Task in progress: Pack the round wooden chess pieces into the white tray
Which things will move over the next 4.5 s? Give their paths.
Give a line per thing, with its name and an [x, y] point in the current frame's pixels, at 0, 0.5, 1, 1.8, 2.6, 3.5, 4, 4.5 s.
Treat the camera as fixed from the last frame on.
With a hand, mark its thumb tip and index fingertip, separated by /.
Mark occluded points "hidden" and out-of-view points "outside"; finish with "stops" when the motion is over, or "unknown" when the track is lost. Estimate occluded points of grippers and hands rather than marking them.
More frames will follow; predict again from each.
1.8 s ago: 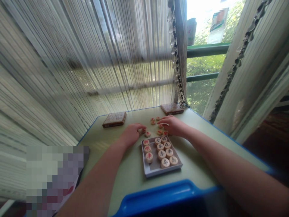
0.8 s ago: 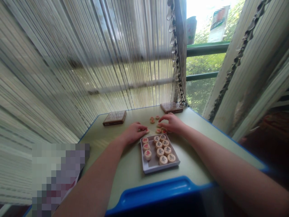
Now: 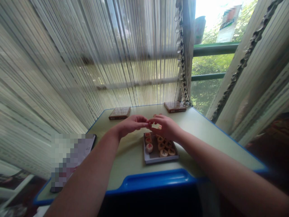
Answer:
round wooden chess piece with red character: [150, 125] [152, 151] [151, 156] stops
left hand: [151, 125]/[151, 125] [143, 125]/[140, 125] [141, 124]/[140, 125] [142, 125]/[140, 126] [144, 127]/[144, 126] [144, 125]/[143, 123] stops
right hand: [151, 128]/[148, 125] [154, 154]/[153, 151] [156, 158]/[154, 157] [158, 154]/[163, 159] [161, 122]/[158, 121] [168, 122]/[165, 120] [167, 122]/[164, 121] [167, 121]/[166, 120]

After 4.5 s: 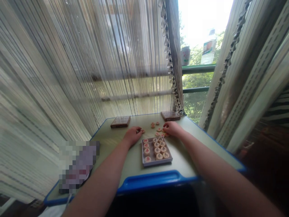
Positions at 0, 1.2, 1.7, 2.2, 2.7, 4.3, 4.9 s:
round wooden chess piece with red character: hidden hidden hidden hidden [160, 128] [154, 138] [149, 158]
right hand: [164, 129]/[163, 128] [161, 130]/[162, 126] [158, 130]/[159, 129] [161, 130]/[160, 127] [159, 130]/[159, 127] [154, 142]/[154, 138] [151, 161]/[150, 154]

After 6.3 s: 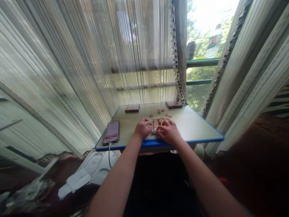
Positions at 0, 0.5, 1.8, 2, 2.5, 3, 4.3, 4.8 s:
round wooden chess piece with red character: [163, 117] [163, 117] [163, 117] [164, 118] [164, 117] [164, 116] [159, 122] [159, 123]
left hand: [150, 125]/[152, 125] [151, 127]/[155, 129] [148, 106]/[150, 111] [151, 107]/[151, 113] [154, 109]/[153, 115] [154, 109]/[153, 116] [155, 110]/[154, 115] [156, 111]/[154, 116]
right hand: [158, 132]/[158, 130] [158, 131]/[157, 129] [162, 115]/[163, 115] [163, 115]/[163, 116] [163, 116]/[165, 116] [162, 115]/[163, 115] [158, 121]/[158, 121] [159, 122]/[160, 122]

